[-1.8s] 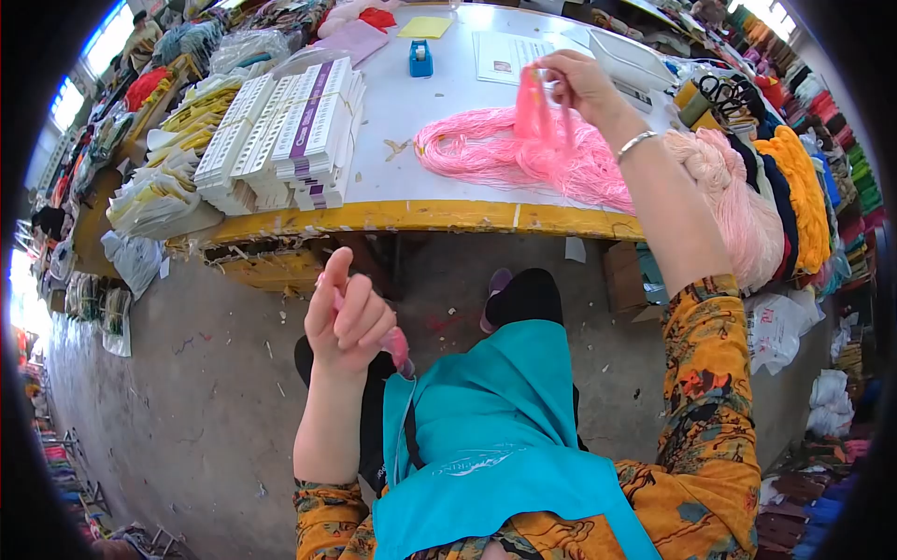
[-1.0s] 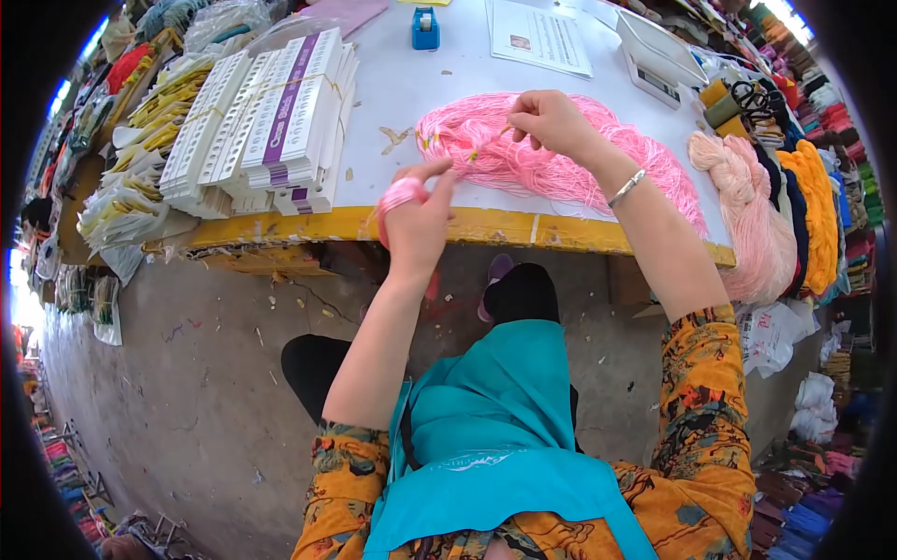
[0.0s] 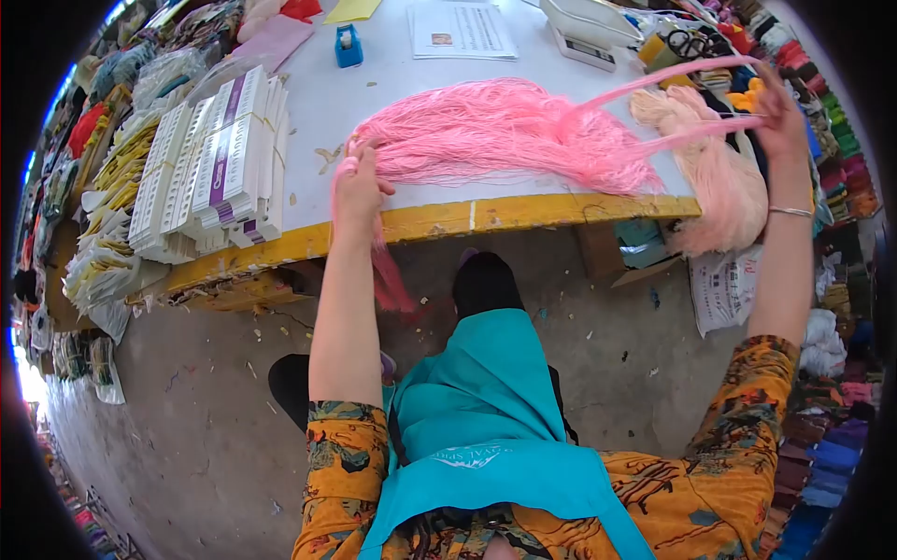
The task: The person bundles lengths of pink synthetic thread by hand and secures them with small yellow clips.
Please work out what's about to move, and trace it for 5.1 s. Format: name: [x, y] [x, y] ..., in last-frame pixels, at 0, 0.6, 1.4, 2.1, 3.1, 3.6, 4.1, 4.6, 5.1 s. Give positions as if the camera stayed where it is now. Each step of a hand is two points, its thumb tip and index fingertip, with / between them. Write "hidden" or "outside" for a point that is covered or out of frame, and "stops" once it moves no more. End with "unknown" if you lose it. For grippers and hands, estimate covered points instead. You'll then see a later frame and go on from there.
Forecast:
gathered bunch of pink thread: [381, 259] [357, 339] [312, 419] [328, 386] [339, 372] [354, 369] [363, 389] [360, 374] [369, 385]
thin pink thread skein: [687, 95] [762, 266] [333, 372] [340, 338] [391, 345] [396, 348] [410, 364] [408, 337] [407, 327]
small yellow tag: hidden hidden [363, 377] [370, 346] [375, 341] hidden hidden hidden hidden
left hand: [370, 146]/[379, 137] [385, 319]/[420, 314] [361, 397]/[330, 348] [379, 355]/[340, 309] [385, 364]/[393, 331] [404, 358]/[410, 343] [398, 374]/[411, 388] [384, 357]/[402, 341] [400, 372]/[400, 341]
right hand: [770, 77]/[756, 61] [787, 145]/[765, 102] [384, 387]/[381, 381] [394, 354]/[389, 350] [398, 344]/[398, 348] [404, 346]/[401, 350] [398, 339]/[423, 342] [403, 353]/[406, 344] [410, 333]/[410, 332]

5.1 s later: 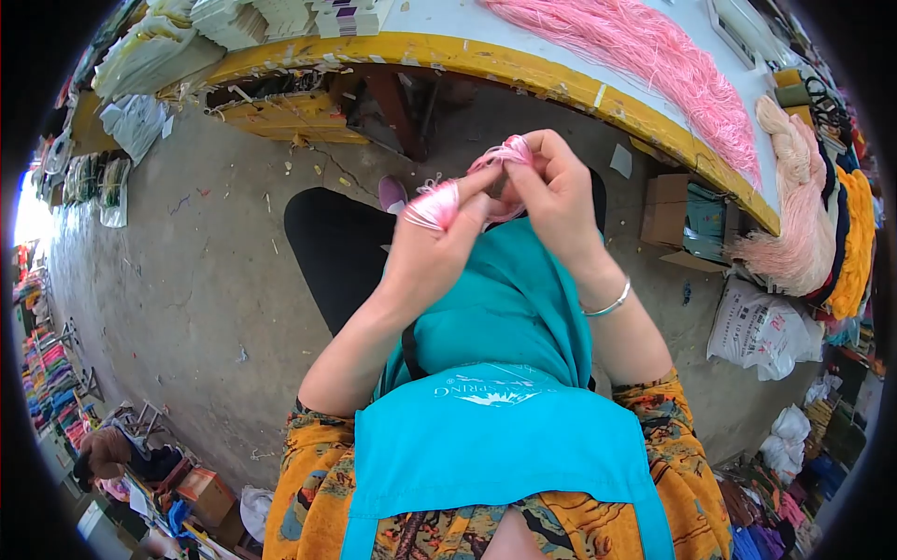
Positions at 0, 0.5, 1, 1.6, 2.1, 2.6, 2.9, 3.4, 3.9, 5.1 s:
gathered bunch of pink thread: [432, 206] [434, 177] [417, 181] [404, 190] [423, 186] [430, 188] [403, 177] [384, 181] [371, 129] hidden
thin pink thread skein: [510, 153] [527, 173] [504, 219] [494, 211] [496, 218] [488, 226] [492, 211] [517, 199] [556, 193] hidden
small yellow tag: hidden [501, 179] [495, 186] [493, 186] [494, 213] [490, 217] [467, 185] [347, 96] hidden hidden
left hand: [480, 201]/[493, 168] [479, 175]/[507, 197] [481, 189]/[488, 198] [483, 199]/[483, 188] [484, 215]/[482, 212] [482, 211]/[477, 221] [453, 181]/[452, 187] [348, 95]/[340, 106] [336, 73]/[331, 74] unknown
right hand: [510, 162]/[510, 161] [546, 181]/[531, 184] [513, 194]/[506, 208] [506, 193]/[502, 199] [508, 220]/[511, 217] [519, 228]/[508, 207] [534, 203]/[527, 195] [571, 189]/[563, 191] [607, 172]/[599, 178] unknown

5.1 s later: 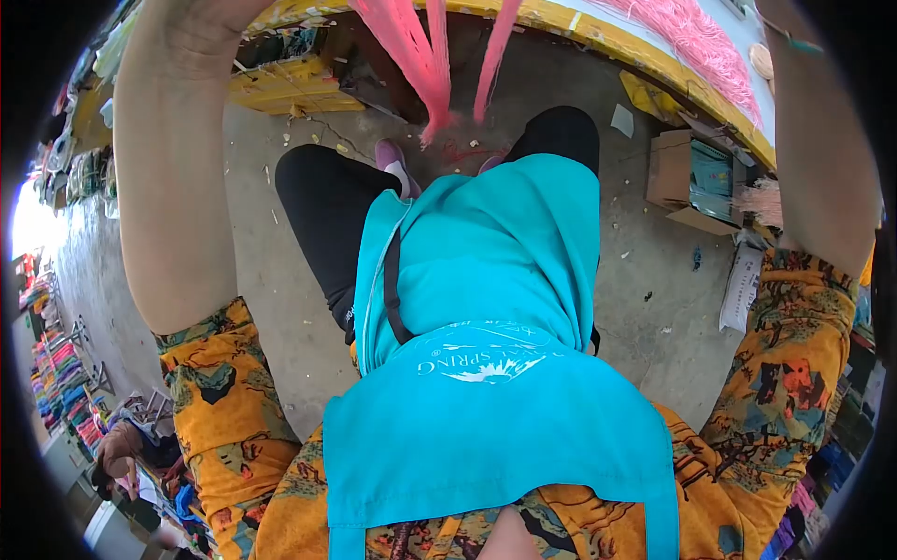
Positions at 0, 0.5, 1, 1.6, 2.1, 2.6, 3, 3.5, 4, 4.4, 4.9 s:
gathered bunch of pink thread: hidden hidden hidden [345, 24] [292, 69] [296, 70] [264, 97] [251, 107] [154, 141] [320, 91] [343, 107]
thin pink thread skein: hidden hidden hidden outside outside outside hidden hidden hidden outside [462, 38]
small yellow tag: hidden hidden hidden hidden outside hidden hidden hidden hidden outside [445, 17]

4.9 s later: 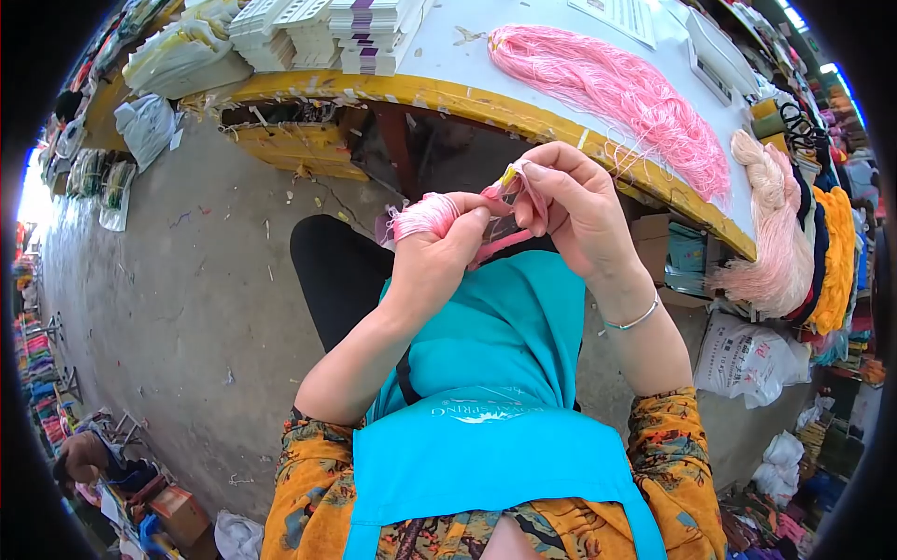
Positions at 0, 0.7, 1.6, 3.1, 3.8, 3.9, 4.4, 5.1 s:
gathered bunch of pink thread: [423, 218] [405, 220] [408, 207] [410, 214] [412, 219] [414, 220] [423, 218] [403, 216]
thin pink thread skein: [513, 189] [500, 218] [489, 206] [487, 194] [496, 240] [495, 236] [486, 253] [467, 229]
small yellow tag: [507, 176] [480, 185] [479, 197] [496, 184] [491, 213] [494, 215] [488, 244] [466, 207]
left hand: [479, 209]/[500, 213] [476, 197]/[473, 193] [471, 210]/[477, 185] [473, 217]/[483, 220] [483, 224]/[486, 209] [484, 222]/[487, 212] [479, 239]/[478, 244] [461, 206]/[458, 212]
right hand: [534, 167]/[521, 167] [499, 189]/[488, 198] [501, 201]/[496, 200] [515, 197]/[495, 203] [510, 220]/[510, 226] [509, 222]/[509, 228] [504, 239]/[500, 241] [480, 217]/[486, 216]

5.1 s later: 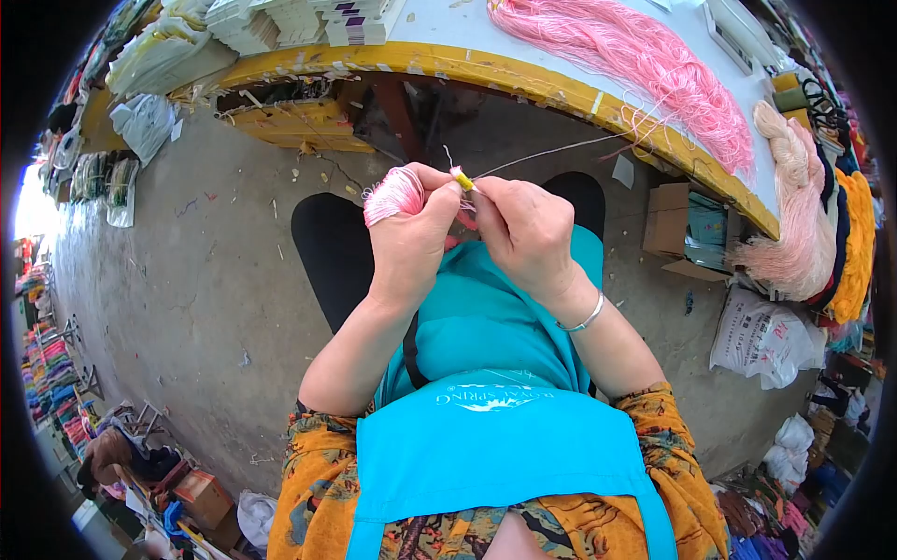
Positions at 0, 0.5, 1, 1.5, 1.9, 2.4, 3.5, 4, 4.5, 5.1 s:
gathered bunch of pink thread: [394, 196] [399, 200] [409, 201] [415, 204] [410, 200] [413, 203] [422, 218] [411, 211] [407, 207] [418, 214]
thin pink thread skein: [467, 207] [469, 225] [475, 214] [484, 221] [472, 239] [481, 218] [503, 232] [503, 219] [503, 216] [488, 216]
small yellow tag: [464, 182] [467, 183] [475, 184] [480, 188] [476, 192] [479, 195] [498, 215] [478, 204] [474, 194] [488, 191]
left hand: [458, 181]/[455, 188] [454, 187]/[454, 192] [466, 187]/[471, 194] [473, 197]/[476, 196] [460, 200]/[466, 203] [471, 197]/[475, 203] [488, 227]/[486, 224] [474, 214]/[471, 214] [467, 203]/[466, 201] [482, 203]/[479, 200]
right hand: [481, 192]/[487, 191] [488, 185]/[489, 202] [489, 194]/[491, 191] [499, 187]/[501, 199] [497, 192]/[497, 202] [492, 208]/[491, 200] [509, 188]/[499, 196] [551, 170]/[536, 184] [492, 225]/[507, 189] [505, 196]/[504, 203]

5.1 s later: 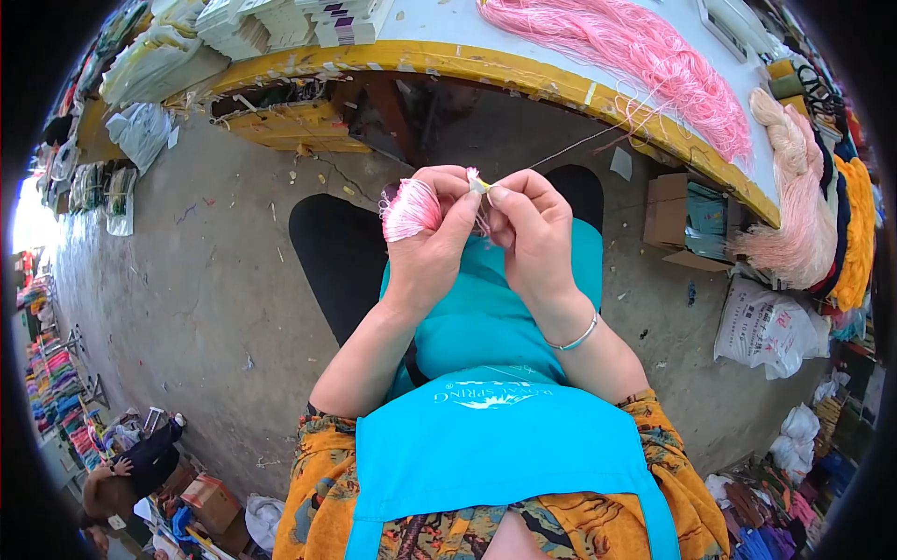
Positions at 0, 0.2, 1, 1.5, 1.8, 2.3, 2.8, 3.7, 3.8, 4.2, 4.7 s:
gathered bunch of pink thread: [411, 210] [412, 206] [419, 201] [414, 193] [416, 195] [399, 226] [416, 203] [414, 199] [414, 199] [400, 198] [404, 202]
thin pink thread skein: [481, 210] [479, 221] [494, 187] [486, 195] [478, 204] [486, 189] [475, 167] [509, 186] [502, 203] [480, 203] [483, 213]
small yellow tag: [481, 185] [481, 182] [488, 151] [487, 165] hidden hidden hidden [479, 187] [481, 187] [481, 181] [482, 179]
left hand: [475, 197]/[471, 193] [473, 191]/[471, 191] [485, 192]/[489, 176] [466, 186]/[476, 195] [470, 186]/[480, 206] [461, 211]/[467, 233] [454, 189]/[468, 161] [470, 205]/[484, 203] [468, 208]/[480, 210] [465, 198]/[456, 168] [474, 198]/[479, 194]
right hand: [498, 189]/[497, 196] [504, 184]/[502, 190] [510, 176]/[498, 160] [514, 171]/[502, 176] [506, 176]/[494, 190] [506, 154]/[522, 177] [468, 190]/[475, 181] [528, 182]/[528, 205] [510, 197]/[509, 202] [501, 194]/[497, 196] [497, 199]/[498, 199]

